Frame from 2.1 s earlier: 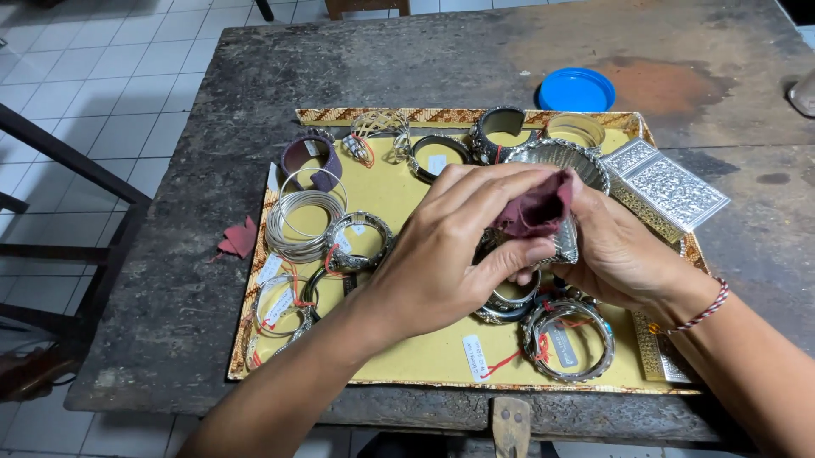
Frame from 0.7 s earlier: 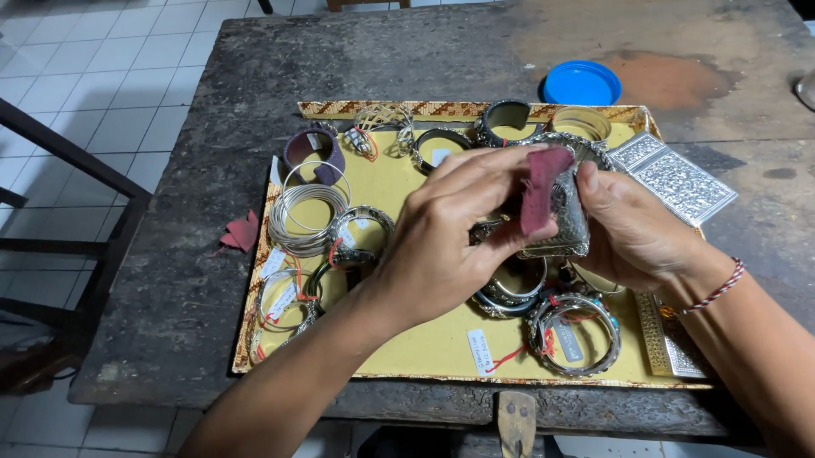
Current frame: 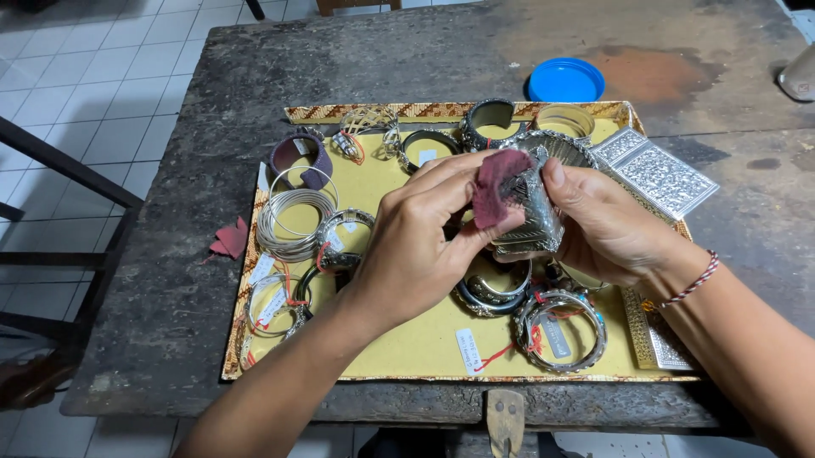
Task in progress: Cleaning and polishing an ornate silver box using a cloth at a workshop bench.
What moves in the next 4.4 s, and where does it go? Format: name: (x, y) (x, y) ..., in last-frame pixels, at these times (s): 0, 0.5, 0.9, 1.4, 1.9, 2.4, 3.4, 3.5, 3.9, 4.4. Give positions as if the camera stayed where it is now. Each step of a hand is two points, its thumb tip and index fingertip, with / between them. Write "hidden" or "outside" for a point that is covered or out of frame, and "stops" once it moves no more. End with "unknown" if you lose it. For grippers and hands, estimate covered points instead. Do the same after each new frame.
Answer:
woven silver box: (530, 214) (538, 193) (532, 181) (528, 186) (533, 192) (518, 191) (519, 193) (509, 197) (512, 169) (509, 166)
maroon polishing cloth: (497, 186) (511, 188) (506, 190) (492, 201) (442, 177) (503, 177) (478, 187) (460, 187) (482, 164) (461, 144)
left hand: (519, 217)/(515, 167) (535, 220)/(517, 154) (496, 197)/(517, 171) (492, 198)/(519, 153) (484, 174)/(479, 156) (511, 213)/(502, 151) (508, 204)/(501, 170) (498, 194)/(473, 197) (512, 209)/(497, 120) (481, 173)/(476, 149)
right hand: (548, 168)/(500, 205) (559, 145)/(487, 199) (552, 152)/(511, 154) (548, 164)/(538, 176) (534, 176)/(519, 181) (539, 175)/(497, 164) (551, 202)/(536, 180) (533, 241)/(526, 182) (523, 203)/(534, 170) (546, 187)/(557, 187)

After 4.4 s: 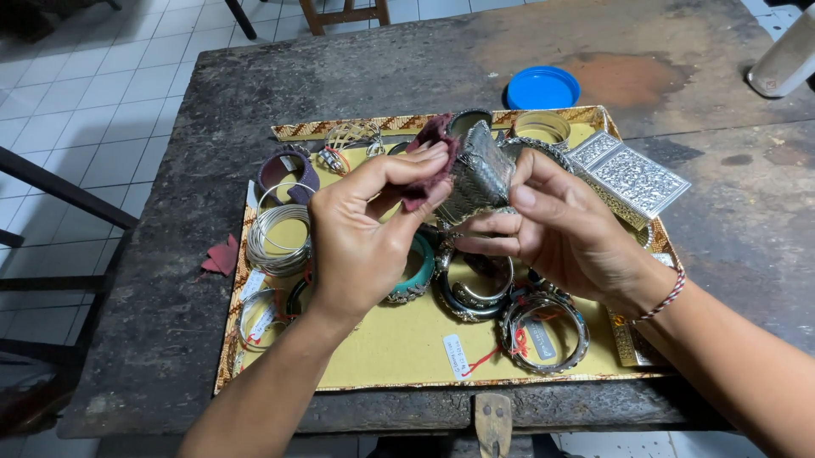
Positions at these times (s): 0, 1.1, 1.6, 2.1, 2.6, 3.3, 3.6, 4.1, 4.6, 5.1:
woven silver box: (476, 178) (491, 195) (489, 192) (487, 201) (488, 204) (504, 229) (505, 231) (529, 235) (532, 256) (529, 261)
maroon polishing cloth: (428, 160) (471, 188) (460, 200) (455, 207) (456, 210) (458, 217) (465, 208) (493, 205) (482, 242) (480, 254)
left hand: (450, 186)/(443, 164) (466, 217)/(478, 157) (447, 215)/(464, 193) (467, 216)/(456, 206) (478, 216)/(458, 201) (493, 228)/(466, 206) (492, 230)/(481, 191) (499, 247)/(499, 176) (520, 287)/(479, 236) (525, 290)/(473, 258)
right hand: (511, 198)/(524, 196) (480, 221)/(460, 173) (482, 221)/(464, 186) (485, 225)/(457, 183) (487, 219)/(462, 194) (501, 210)/(477, 220) (506, 204)/(490, 227) (539, 188)/(492, 207) (517, 232)/(544, 264) (512, 241)/(527, 266)

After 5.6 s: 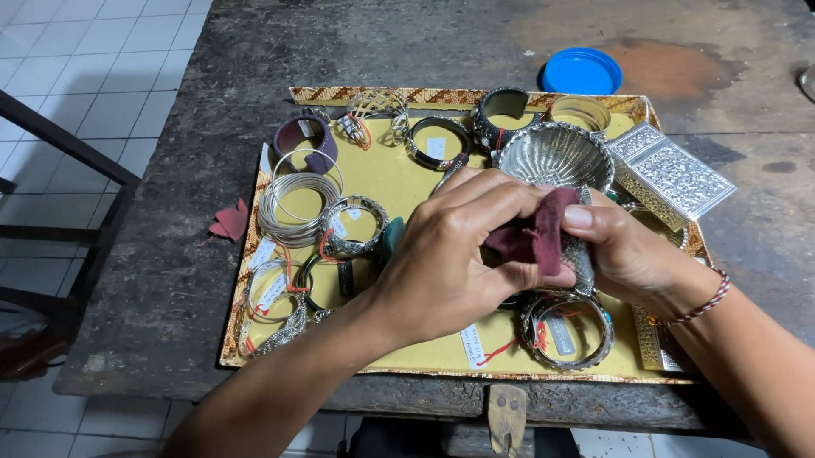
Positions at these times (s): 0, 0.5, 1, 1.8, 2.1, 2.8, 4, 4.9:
woven silver box: (576, 249) (568, 250) (572, 221) (556, 188) (566, 201) (564, 211) (564, 219) (563, 227)
maroon polishing cloth: (537, 233) (552, 213) (544, 218) (503, 191) (536, 181) (539, 179) (532, 203) (537, 202)
left hand: (573, 280)/(550, 216) (553, 252)/(556, 193) (583, 265)/(554, 161) (554, 214)/(520, 175) (546, 217)/(554, 155) (553, 231)/(553, 175) (558, 233)/(549, 182) (552, 236)/(532, 209)
right hand: (563, 220)/(528, 240) (565, 205)/(553, 231) (577, 156)/(535, 202) (573, 171)/(528, 198) (568, 188)/(531, 197) (559, 195)/(524, 201) (570, 179)/(522, 213) (564, 190)/(537, 231)

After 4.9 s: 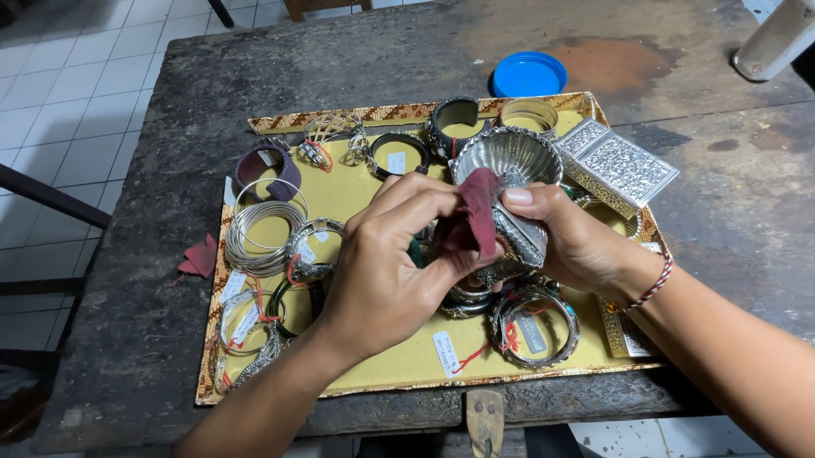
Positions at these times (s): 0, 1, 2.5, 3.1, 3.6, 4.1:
maroon polishing cloth: (474, 214) (470, 225) (480, 189) (471, 221) (464, 249) (473, 231)
left hand: (491, 245)/(470, 220) (483, 241)/(478, 192) (492, 243)/(490, 201) (496, 244)/(478, 180) (473, 234)/(452, 240) (471, 243)/(468, 224)
right hand: (509, 196)/(492, 238) (513, 185)/(494, 222) (514, 192)/(483, 218) (513, 187)/(482, 220) (511, 203)/(509, 237) (512, 196)/(492, 247)

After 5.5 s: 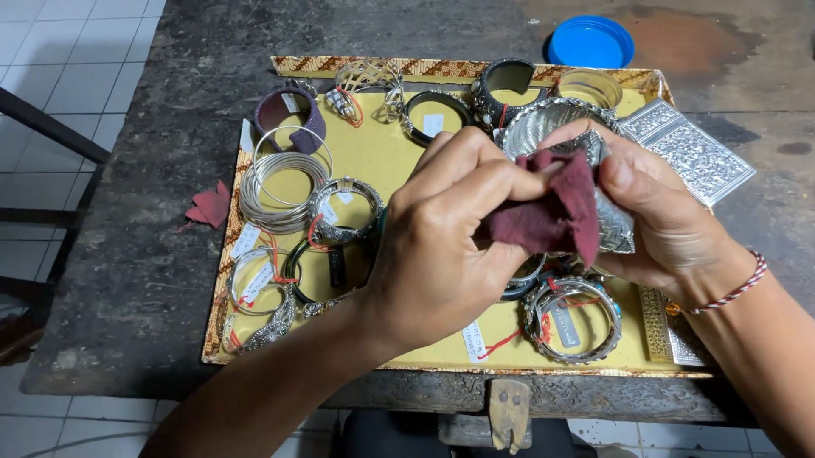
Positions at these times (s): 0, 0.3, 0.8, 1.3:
maroon polishing cloth: (553, 209) (569, 188) (537, 186) (537, 185)
left hand: (543, 203)/(540, 194) (580, 224)/(558, 150) (571, 224)/(512, 213) (570, 230)/(525, 210)
right hand: (609, 171)/(546, 163) (610, 117)/(548, 141) (645, 120)/(514, 172) (588, 148)/(541, 184)

